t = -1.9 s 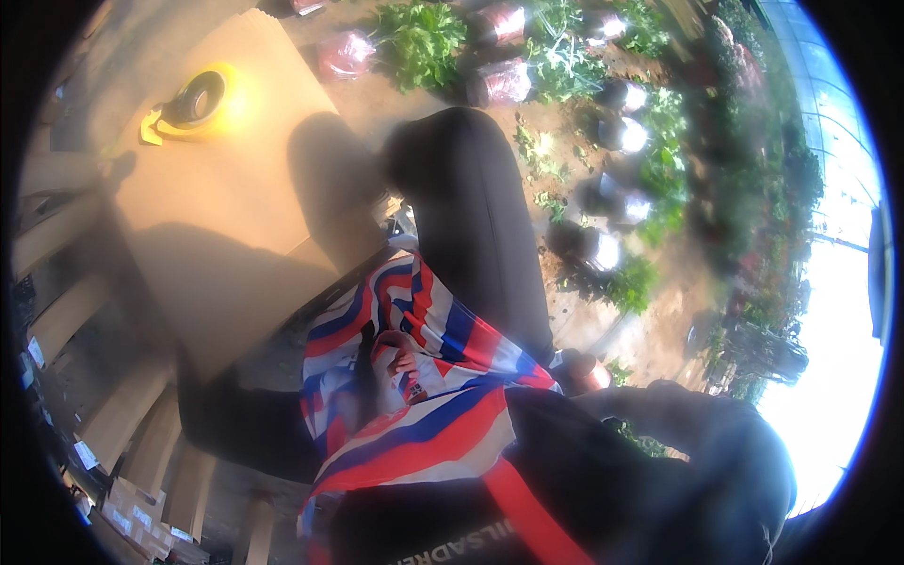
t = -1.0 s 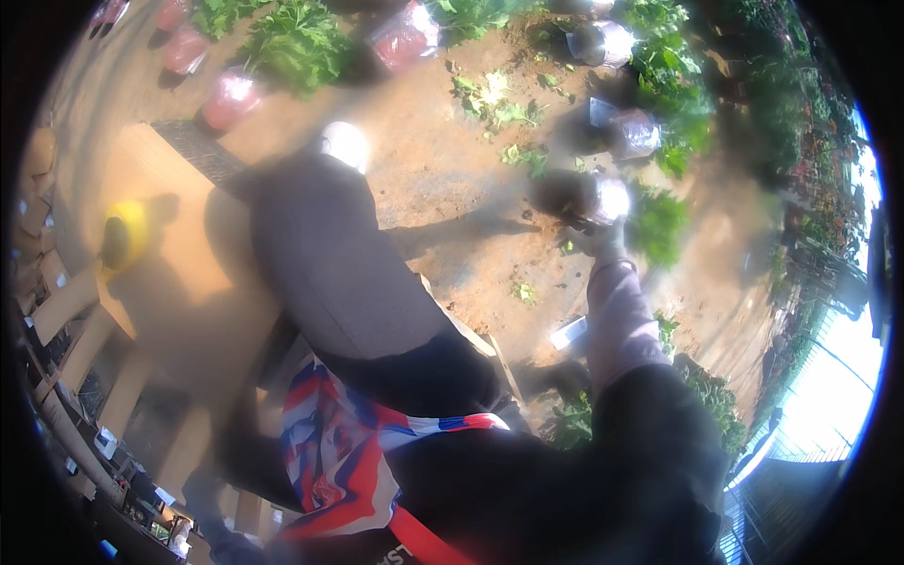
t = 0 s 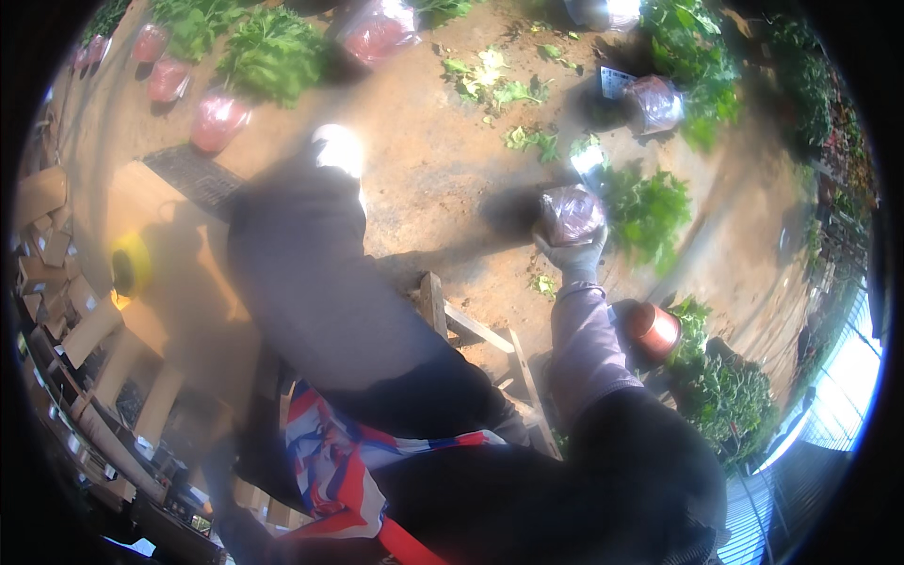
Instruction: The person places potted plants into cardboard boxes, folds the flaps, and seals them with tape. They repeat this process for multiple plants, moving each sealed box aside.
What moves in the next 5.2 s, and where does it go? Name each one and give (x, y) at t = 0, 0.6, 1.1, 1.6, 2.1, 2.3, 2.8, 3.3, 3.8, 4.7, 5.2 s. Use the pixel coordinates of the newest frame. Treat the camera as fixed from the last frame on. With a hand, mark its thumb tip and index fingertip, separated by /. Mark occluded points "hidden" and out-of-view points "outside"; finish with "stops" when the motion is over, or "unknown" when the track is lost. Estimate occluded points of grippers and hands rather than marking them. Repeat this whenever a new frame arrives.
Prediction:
yellow tape dispenser: (129, 268) (129, 268) (129, 268) (129, 268) (129, 268) (129, 268) (129, 268) (132, 286) (106, 330) (205, 334) (115, 234)
leafy plant in dark wrapped pot: (613, 216) (638, 191) (86, 198) (181, 364) (167, 411) (172, 394) (200, 386) (181, 369) (142, 374) (143, 361) (148, 360)
brown cardboard wrapping sheet: (177, 290) (177, 290) (185, 325) (192, 336) (182, 351) (184, 345) (193, 351) (217, 348) (192, 341) (197, 323) (198, 340)
left hand: (224, 448)/(224, 439) (275, 395)/(222, 375) (252, 371)/(239, 353) (253, 364)/(249, 357) (233, 369)/(234, 374) (239, 354)/(238, 363) (240, 354)/(227, 349) (195, 324)/(187, 320) (170, 319)/(150, 305) (165, 295)/(148, 281) (190, 307)/(146, 289)
right hand: (591, 210)/(570, 202) (614, 209)/(579, 187) (92, 186)/(121, 192) (177, 336)/(181, 313) (170, 381)/(172, 360) (195, 367)/(169, 332) (204, 354)/(175, 333) (132, 316)/(118, 314) (90, 359)/(85, 365) (180, 340)/(169, 310) (135, 237)/(126, 240)

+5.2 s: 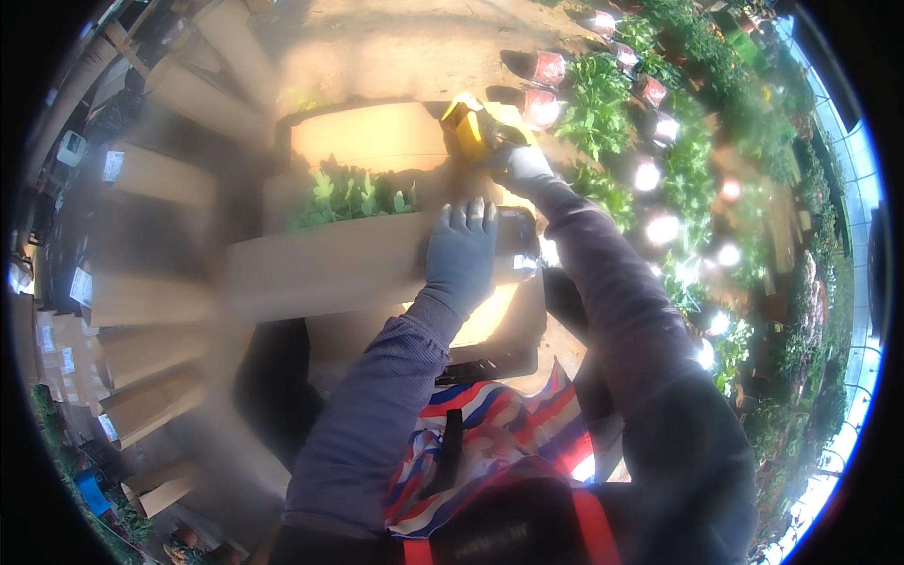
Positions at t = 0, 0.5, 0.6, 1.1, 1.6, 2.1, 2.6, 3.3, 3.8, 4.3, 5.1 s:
yellow tape dispenser: (483, 127) (493, 137) (493, 137) (493, 137) (493, 137) (493, 137) (493, 137) (493, 137) (493, 137) (484, 136) (521, 288)
leafy plant in dark wrapped pot: (370, 201) (360, 189) (355, 185) (327, 238) (371, 259) (314, 224) (308, 219) hidden hidden hidden hidden
brown cardboard wrapping sheet: (379, 257) (394, 254) (390, 253) (353, 291) (371, 300) (368, 270) (339, 264) (350, 285) (333, 301) (359, 309) (352, 311)
left hand: (485, 264)/(487, 204) (492, 259)/(474, 190) (482, 259)/(472, 189) (447, 302)/(441, 240) (347, 271)/(336, 262) (305, 187)/(292, 198) (468, 206)/(466, 206) (308, 267)/(307, 251) (467, 308)/(452, 251) (463, 307)/(451, 253) (474, 288)/(452, 239)
right hand: (490, 160)/(481, 145) (510, 244)/(514, 203) (501, 251)/(502, 228) (496, 294)/(496, 271) (476, 282)/(475, 263) (453, 202)/(456, 193) (457, 229)/(466, 203) (467, 229)/(462, 227) (460, 260)/(469, 251) (493, 177)/(488, 132) (539, 249)/(518, 232)

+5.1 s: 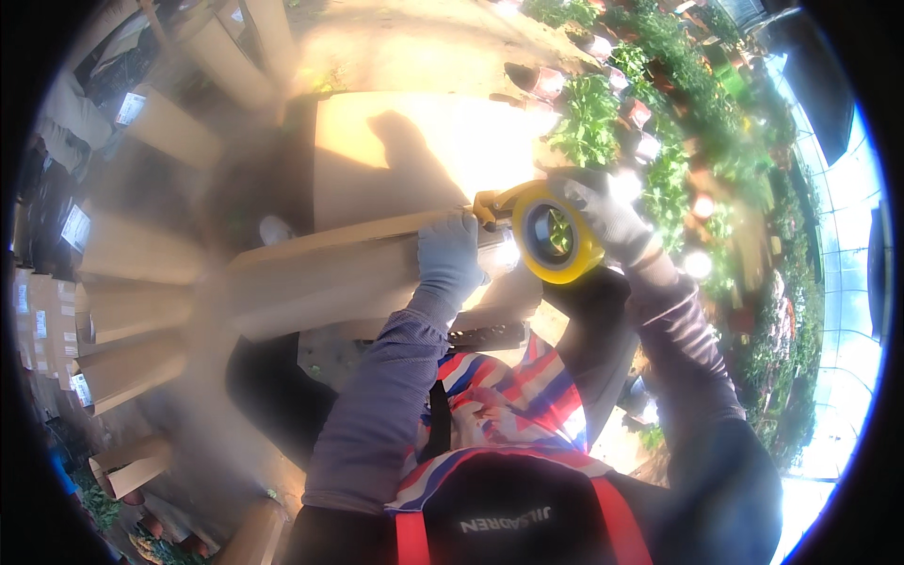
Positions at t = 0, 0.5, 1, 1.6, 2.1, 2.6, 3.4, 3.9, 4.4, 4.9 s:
yellow tape dispenser: (548, 232) (525, 207) (513, 215) (577, 291) (544, 177) (547, 240) (462, 220) (462, 279) (438, 242) (517, 263)
brown cardboard wrapping sheet: (367, 271) (356, 211) (357, 171) (425, 278) (385, 213) (382, 210) (400, 233) (410, 234) (395, 213) (400, 216)
left hand: (481, 258)/(467, 212) (438, 191)/(437, 159) (425, 163)/(426, 125) (489, 250)/(487, 237) (480, 252)/(468, 185) (477, 185)/(458, 148) (397, 161)/(382, 165) (411, 225)/(387, 172) (389, 238)/(384, 176) (443, 217)/(419, 156)
right hand: (561, 205)/(543, 194) (530, 193)/(544, 163) (507, 229)/(529, 200) (578, 307)/(594, 284) (543, 147)/(542, 143) (536, 215)/(548, 199) (462, 262)/(487, 214) (470, 317)/(487, 285) (422, 251)/(429, 231) (500, 298)/(512, 261)

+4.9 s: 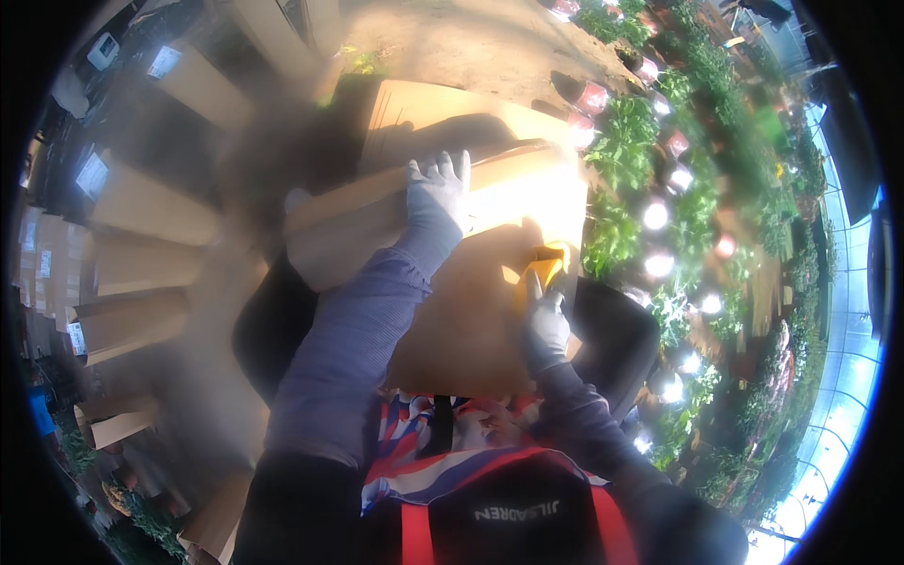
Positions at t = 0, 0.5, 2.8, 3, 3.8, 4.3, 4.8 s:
yellow tape dispenser: (542, 278) (525, 307) stops
brown cardboard wrapping sheet: (431, 212) (415, 214) (147, 257) (167, 271) hidden hidden hidden
white shipping label: hidden hidden hidden hidden (579, 438) (577, 438) (668, 350)
left hand: (475, 220)/(460, 153) (457, 213)/(471, 177) (120, 257)/(118, 258) (140, 291)/(140, 291) (180, 204)/(158, 192) (138, 176)/(126, 161) (428, 175)/(413, 160)
right hand: (519, 311)/(537, 275) (522, 134)/(524, 141) (615, 185)/(596, 174) (643, 222)/(635, 210) (563, 437)/(580, 441) (567, 436)/(565, 442) (650, 385)/(655, 376)

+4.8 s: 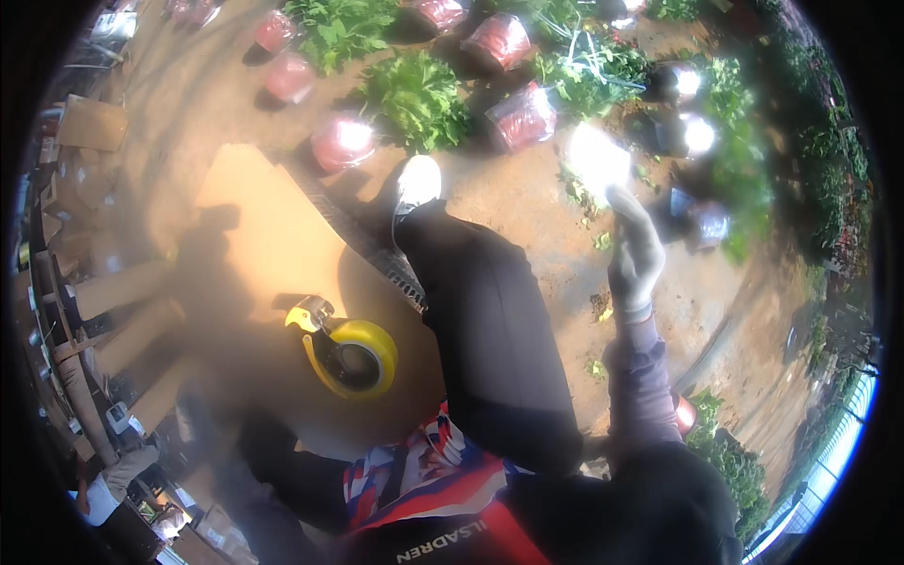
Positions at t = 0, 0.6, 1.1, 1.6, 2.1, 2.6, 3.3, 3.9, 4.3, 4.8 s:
yellow tape dispenser: (347, 355) (347, 355) (347, 355) (347, 355) (375, 318) (230, 271) (250, 268) stops
white shipping label: (596, 158) (216, 518) (227, 499) (224, 519) hidden hidden hidden hidden hidden hidden
leafy plant in red wrapped pot: (391, 113) (391, 113) (391, 113) (391, 113) (391, 113) (391, 113) (391, 113) (410, 115) (407, 110) (393, 59)
left hand: (191, 406)/(192, 384) (224, 521)/(225, 520) (234, 514)/(240, 517) (213, 509)/(207, 523) (415, 382)/(400, 353) (345, 365)/(334, 336) (339, 392)/(329, 368) (345, 406)/(334, 388) (342, 405)/(334, 390) (336, 393)/(331, 363)
right hand: (614, 233)/(614, 210) (353, 286)/(337, 259) (350, 281)/(342, 262) (357, 293)/(343, 272) (399, 373)/(369, 335) (268, 291)/(219, 268) (374, 117)/(369, 123) (376, 123)/(366, 130) (380, 127)/(372, 128) (349, 129)/(339, 107)

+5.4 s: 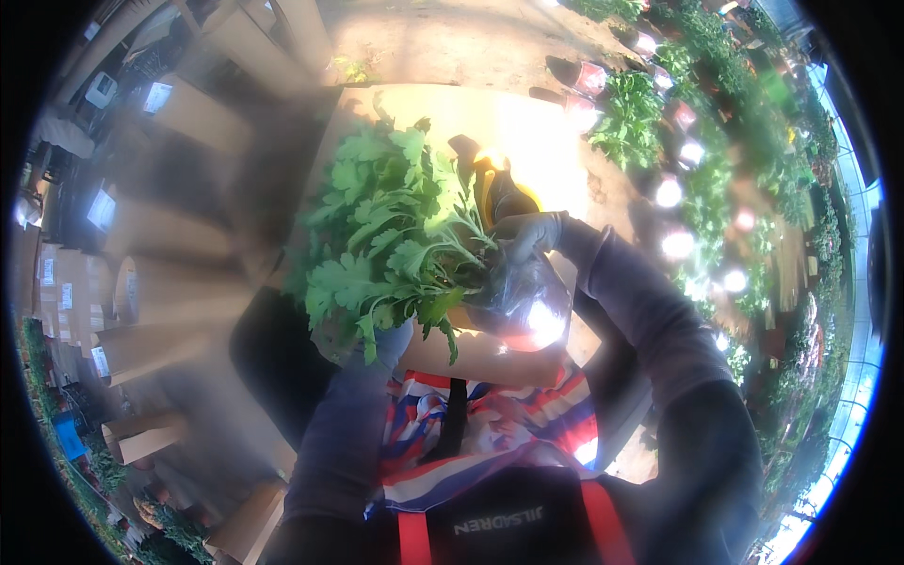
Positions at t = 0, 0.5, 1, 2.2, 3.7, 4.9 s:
yellow tape dispenser: (506, 195) (506, 195) (506, 195) (506, 195) (557, 178) (589, 188)
brown cardboard wrapping sheet: (438, 219) (415, 222) (432, 234) (417, 215) (407, 203) (413, 247)
leafy plant in red wrapped pot: (438, 254) (454, 219) (445, 261) (440, 262) (431, 169) (434, 211)
left hand: (409, 296)/(412, 283) (417, 312)/(421, 300) (455, 333)/(456, 327) (496, 299)/(498, 281) (496, 241)/(513, 207) (525, 238)/(525, 206)
right hand: (519, 263)/(498, 253) (528, 234)/(505, 217) (524, 268)/(528, 215) (543, 298)/(536, 266) (543, 205)/(539, 190) (616, 169)/(608, 154)

